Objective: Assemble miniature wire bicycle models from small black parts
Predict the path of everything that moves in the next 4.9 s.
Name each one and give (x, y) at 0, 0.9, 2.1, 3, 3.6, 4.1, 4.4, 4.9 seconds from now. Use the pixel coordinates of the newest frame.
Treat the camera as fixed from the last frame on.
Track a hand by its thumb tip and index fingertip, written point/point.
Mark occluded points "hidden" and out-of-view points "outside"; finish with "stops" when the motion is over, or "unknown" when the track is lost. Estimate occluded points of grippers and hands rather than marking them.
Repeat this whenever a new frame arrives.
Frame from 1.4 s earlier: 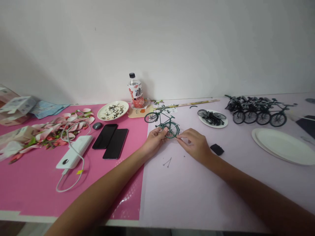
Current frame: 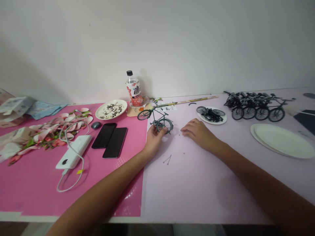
green miniature bicycle: (157, 119) (159, 119) (161, 120) (160, 120) (165, 120) (165, 121) (163, 120) (156, 116)
left hand: (168, 127)/(163, 127) (171, 130)/(164, 128) (173, 132)/(167, 128) (173, 131)/(165, 129) (176, 133)/(170, 134) (176, 133)/(172, 133) (175, 132)/(172, 132) (167, 126)/(164, 129)
right hand: (183, 132)/(181, 133) (181, 129)/(180, 130) (181, 127)/(183, 127) (177, 139)/(173, 138) (178, 134)/(175, 133) (178, 134)/(175, 134) (180, 133)/(176, 131) (186, 146)/(186, 147)

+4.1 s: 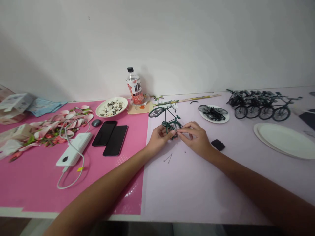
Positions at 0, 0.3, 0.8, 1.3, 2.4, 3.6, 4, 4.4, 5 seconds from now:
green miniature bicycle: (166, 119) (164, 118) (157, 114) (159, 116) (165, 122) (165, 122) (165, 123) (165, 123) (161, 121)
tiny screw: (185, 152) (185, 152) (185, 152) (184, 152) (178, 132) hidden hidden hidden hidden
left hand: (177, 131)/(173, 131) (176, 130)/(173, 130) (168, 124)/(165, 128) (169, 126)/(168, 128) (178, 134)/(175, 139) (180, 133)/(173, 141) (180, 133)/(177, 135) (180, 134)/(177, 135) (174, 129)/(172, 129)
right hand: (179, 133)/(176, 132) (181, 131)/(177, 130) (187, 145)/(187, 146) (185, 151)/(184, 154) (181, 132)/(179, 133) (180, 132)/(179, 133) (180, 132)/(179, 133) (180, 133)/(179, 134) (189, 127)/(192, 129)

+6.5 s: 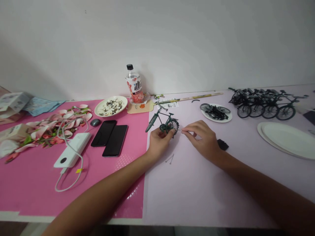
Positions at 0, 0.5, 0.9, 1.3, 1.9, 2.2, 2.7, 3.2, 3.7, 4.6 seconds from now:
small black screwdriver: (188, 132) (187, 132) (188, 134) (187, 133) (186, 132) (186, 133) (186, 133) (186, 133) (186, 134) (198, 119)
left hand: (175, 129)/(173, 131) (176, 129)/(173, 132) (176, 130)/(174, 133) (179, 132)/(176, 137) (175, 131)/(175, 134) (176, 131)/(175, 134) (175, 131)/(175, 133) (176, 131)/(175, 133) (176, 132)/(175, 135) (176, 135)/(176, 136)
right hand: (184, 132)/(182, 132) (184, 132)/(182, 132) (183, 134)/(181, 134) (184, 132)/(190, 138) (183, 133)/(188, 136) (184, 134)/(186, 135) (184, 134)/(187, 136) (184, 135)/(186, 135) (184, 133)/(191, 139) (183, 130)/(196, 129)

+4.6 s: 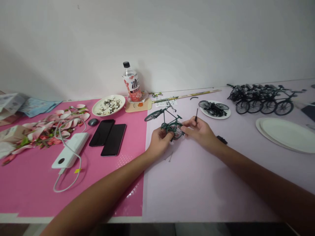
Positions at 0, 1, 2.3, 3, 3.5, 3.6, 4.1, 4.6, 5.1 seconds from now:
green miniature bicycle: (166, 121) (172, 118) (160, 115) (161, 115) stops
small black screwdriver: (196, 116) (191, 130) (181, 150) (183, 138) (191, 131) (191, 131) (191, 132) stops
thin metal pin: (167, 157) (167, 157) (167, 157) (175, 136) (179, 131) (180, 130) (179, 130) (176, 132) (176, 132)
left hand: (174, 133)/(174, 134) (182, 133)/(180, 127) (167, 119)/(164, 119) (168, 119)/(165, 121) (168, 119)/(165, 122) (168, 119)/(165, 122) (170, 122)/(167, 122) (172, 123)/(168, 122) (172, 123)/(169, 123)
right hand: (181, 127)/(195, 126) (181, 131)/(191, 135) (172, 154)/(171, 153) (176, 139)/(177, 140) (181, 128)/(182, 130) (181, 128)/(181, 130) (178, 131)/(181, 129) stops

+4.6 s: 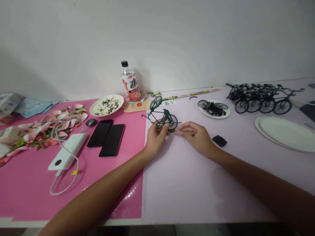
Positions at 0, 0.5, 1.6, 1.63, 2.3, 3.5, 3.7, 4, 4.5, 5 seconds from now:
left hand: (171, 123)/(167, 122) (172, 123)/(168, 122) (173, 124)/(170, 123) (173, 124)/(170, 123) (179, 130)/(169, 124) (178, 129)/(168, 124) (179, 130)/(168, 125) (180, 131)/(169, 125) (181, 132)/(170, 126) (182, 133)/(172, 126)
right hand: (176, 133)/(179, 130) (176, 133)/(179, 130) (177, 131)/(184, 127) (177, 132)/(185, 127) (178, 132)/(178, 128) (182, 132)/(180, 133) (182, 131)/(181, 133) (182, 130)/(181, 130) (182, 127)/(180, 129) (180, 131)/(178, 131)

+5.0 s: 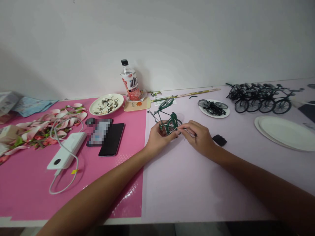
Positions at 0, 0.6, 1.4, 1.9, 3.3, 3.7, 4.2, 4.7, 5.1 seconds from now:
small black screwdriver: (189, 132) (189, 129) (190, 128) (190, 128) (189, 130) (188, 125) (190, 123) (186, 128) (186, 128)
left hand: (182, 132)/(172, 126) (181, 133)/(172, 125) (179, 134)/(172, 126) (180, 134)/(172, 126) (178, 132)/(171, 126) (178, 131)/(169, 127) (174, 129)/(167, 124) stops
right hand: (180, 130)/(178, 131) (179, 129)/(179, 129) (179, 129)/(179, 129) (179, 130)/(178, 130) (178, 131)/(178, 131) (179, 127)/(180, 129) (188, 123)/(188, 125) (182, 128)/(181, 129) (182, 128)/(180, 129)

